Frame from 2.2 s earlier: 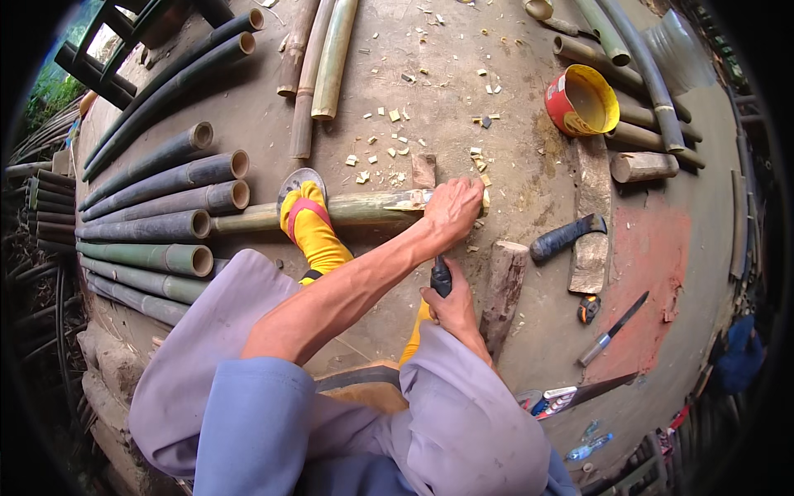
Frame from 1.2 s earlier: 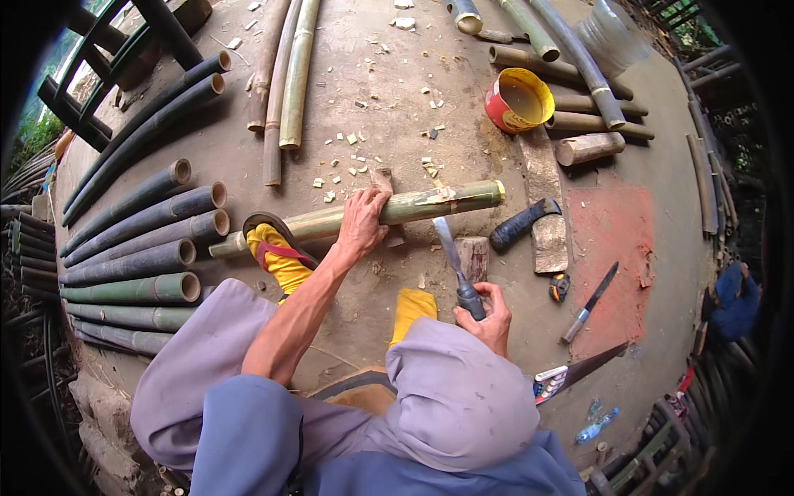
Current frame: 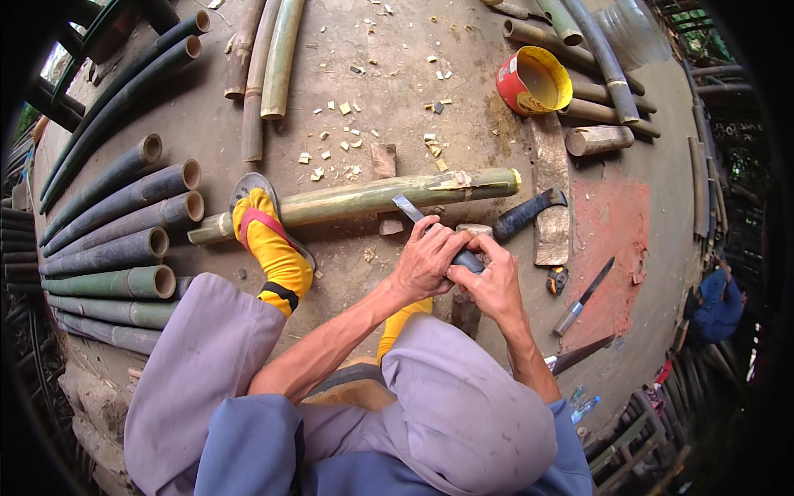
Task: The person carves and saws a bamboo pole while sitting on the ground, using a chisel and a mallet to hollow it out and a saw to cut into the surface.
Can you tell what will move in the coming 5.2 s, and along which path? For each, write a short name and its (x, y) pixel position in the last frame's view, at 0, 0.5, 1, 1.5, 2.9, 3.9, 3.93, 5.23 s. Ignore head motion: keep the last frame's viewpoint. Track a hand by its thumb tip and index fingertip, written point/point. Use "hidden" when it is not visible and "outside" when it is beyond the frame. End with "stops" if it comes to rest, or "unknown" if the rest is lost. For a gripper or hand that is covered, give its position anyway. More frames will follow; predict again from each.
black-handled chisel: (444, 243) (445, 237) (468, 229) (455, 252) (457, 175) (488, 282) (485, 291) (457, 258)
wooden log mallet: (469, 291) (469, 291) (469, 291) (473, 289) (603, 212) (479, 277) stops
left hand: (456, 272)/(469, 235) (464, 263)/(468, 232) (475, 236)/(463, 224) (474, 249)/(460, 245) (466, 186)/(448, 174) (471, 286)/(488, 270) (469, 295)/(493, 276) (503, 188)/(502, 183)
right hand: (454, 265)/(467, 251) (458, 258)/(470, 245) (526, 227)/(537, 207) (455, 326)/(489, 301) (567, 303)/(639, 216) (540, 301)/(514, 286) (526, 305)/(504, 292) (440, 275)/(450, 267)

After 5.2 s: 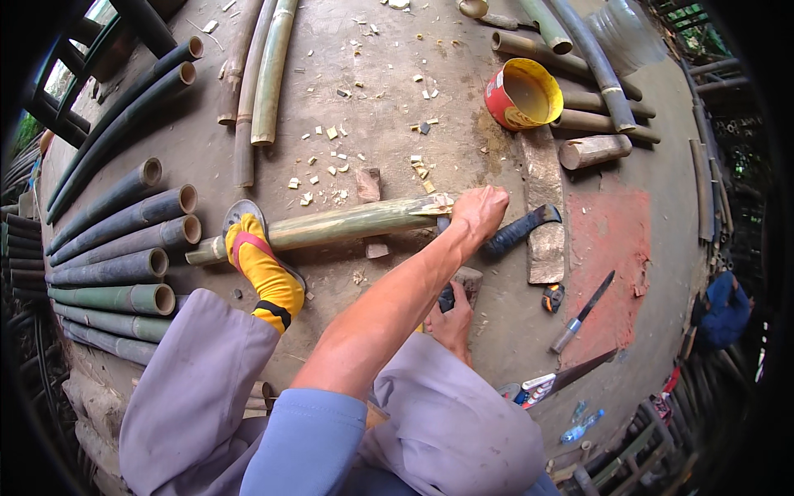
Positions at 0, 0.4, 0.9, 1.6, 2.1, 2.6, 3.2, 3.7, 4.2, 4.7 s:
green bamboo pole: (347, 223) (346, 223) (341, 223) (339, 223) (341, 222) (346, 220) (406, 215) (396, 215) stops
black-handled chisel: (445, 279) (438, 232) (407, 248) (396, 273) (371, 249) (435, 297) (429, 284) (424, 270) (460, 223) (462, 198)
wooden log mallet: (465, 288) (465, 288) (465, 288) (465, 288) (465, 288) (465, 288) (465, 288) (465, 288) (462, 305) (699, 317)
left hand: (491, 207)/(490, 201) (495, 206)/(491, 206) (490, 206)/(490, 205) (432, 217)/(436, 203) (443, 214)/(442, 211) (382, 223)/(392, 170) (373, 258)/(380, 222) (421, 292)/(438, 269) (456, 230)/(452, 216) (455, 205)/(445, 195)
right hand: (427, 296)/(439, 288) (419, 288)/(426, 270) (404, 292)/(409, 279) (387, 285)/(402, 257) (360, 302)/(364, 287) (430, 324)/(445, 302) (430, 312)/(446, 292) (431, 296)/(448, 278) (444, 340)/(487, 313) (651, 317)/(709, 292)

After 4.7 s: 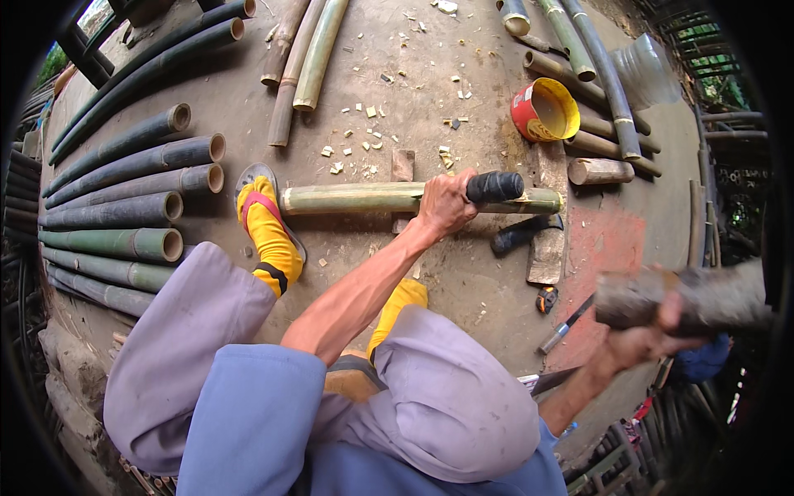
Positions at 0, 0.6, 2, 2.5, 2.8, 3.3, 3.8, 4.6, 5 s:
green bamboo pole: (416, 197) (416, 197) (418, 196) (412, 196) (412, 196) (410, 196) (419, 190) (402, 80) (390, 202)
black-handled chisel: (476, 188) (464, 187) (447, 258) (416, 226) (403, 237) (390, 239) (531, 283) (516, 284) (516, 284)
wooden log mallet: (680, 300) (537, 233) (466, 308) stops
left hand: (469, 194)/(462, 183) (467, 197)/(457, 187) (495, 198)/(498, 190) (503, 197)/(501, 193) (503, 200)/(502, 194) (505, 200)/(506, 191) (374, 216)/(387, 176) (434, 96)/(419, 81) (401, 198)/(403, 199)
right hand: (640, 288)/(688, 282) (530, 278)/(606, 253) (433, 275)/(445, 266) (403, 270)/(409, 257) (396, 272)/(403, 259) (382, 271)/(387, 261) (509, 299)/(524, 295) (541, 271)/(545, 262) (553, 224)/(562, 221)

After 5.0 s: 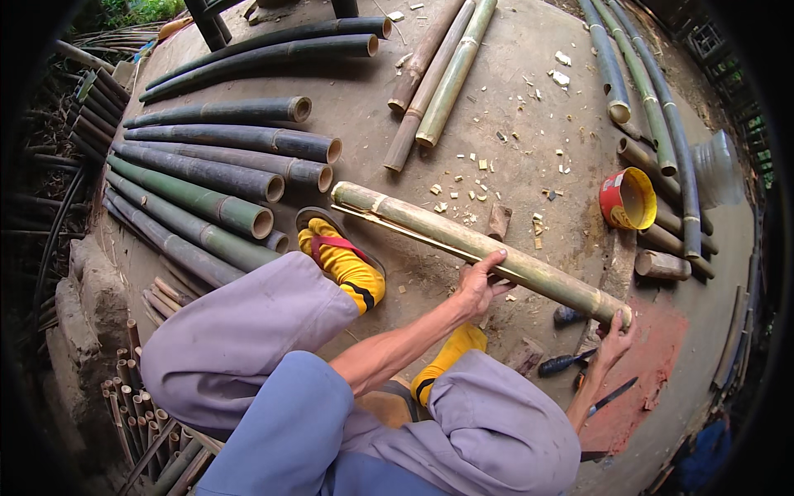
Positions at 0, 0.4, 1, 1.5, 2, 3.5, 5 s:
green bamboo pole: (484, 252) (429, 217) (422, 209) (430, 197) (440, 201) stops
hand saw with white and red handle: (592, 455) (592, 455) (561, 454) (559, 458) (563, 467) (546, 309) (559, 265)
left hand: (500, 251)/(499, 253) (413, 198)/(411, 207) (498, 258)/(512, 233) (503, 238)/(515, 216) (501, 239)/(511, 217) (532, 236)/(511, 222) (509, 234)/(513, 219)
right hand: (618, 311)/(625, 310) (539, 259)/(551, 261) (519, 443)/(538, 442) (515, 451)/(535, 453) (521, 468)/(533, 473) (484, 396)/(505, 381) (504, 353)/(524, 337)

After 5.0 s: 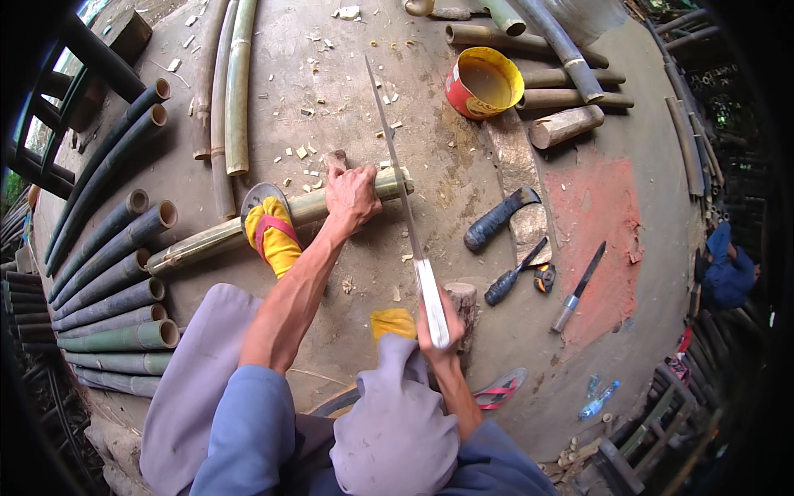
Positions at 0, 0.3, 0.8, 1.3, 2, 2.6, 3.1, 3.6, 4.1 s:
green bamboo pole: (292, 212) (290, 214) (291, 212) (276, 213) (401, 243) (383, 163) (375, 208) (369, 223) (369, 223)
black-handled chisel: (514, 274) (514, 274) (514, 274) (514, 274) (514, 274) (515, 272) (507, 292) (379, 296) (367, 293)
hand saw with white and red handle: (409, 217) (421, 282) (429, 272) (592, 378) (561, 365) stops
left hand: (371, 197)/(366, 181) (370, 204)/(365, 186) (370, 196)/(366, 182) (374, 222)/(354, 210) (452, 255)/(440, 238) (329, 223)/(327, 182) (326, 243)/(327, 211) (406, 305)/(414, 281) (391, 297)/(394, 285)
right hand: (427, 319)/(436, 293) (438, 368)/(448, 343) (455, 378)/(471, 352) (562, 391)/(582, 384) (527, 343)/(545, 326) (495, 276)/(509, 274) (499, 311)/(518, 292) (415, 313)/(428, 278) (449, 338)/(486, 314)

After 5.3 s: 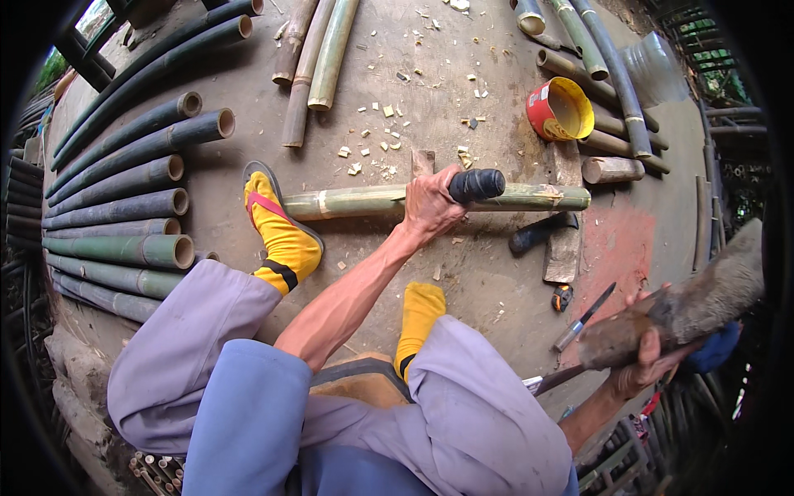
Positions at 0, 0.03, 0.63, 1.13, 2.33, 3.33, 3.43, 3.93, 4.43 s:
black-handled chisel: (462, 187) (463, 188) (455, 188) (423, 205) (347, 226) (356, 215) stops
wooden log mallet: (676, 310) (681, 308) (568, 244) (506, 253) (506, 250) (456, 248) (477, 249) (486, 245) (499, 247)
left hand: (464, 198)/(456, 183) (463, 197)/(456, 182) (459, 196)/(449, 184) (463, 222)/(463, 214) (399, 252)/(397, 240) (407, 205)/(394, 197) (399, 207)/(388, 198) (395, 204)/(386, 197) (393, 204)/(384, 196)
right hand: (626, 322)/(681, 291) (629, 310)/(683, 282) (525, 271)/(588, 227) (485, 272)/(535, 237) (490, 274)/(539, 235) (441, 288)/(499, 238) (462, 299)/(524, 239) (467, 299)/(531, 240) (477, 297)/(536, 239)

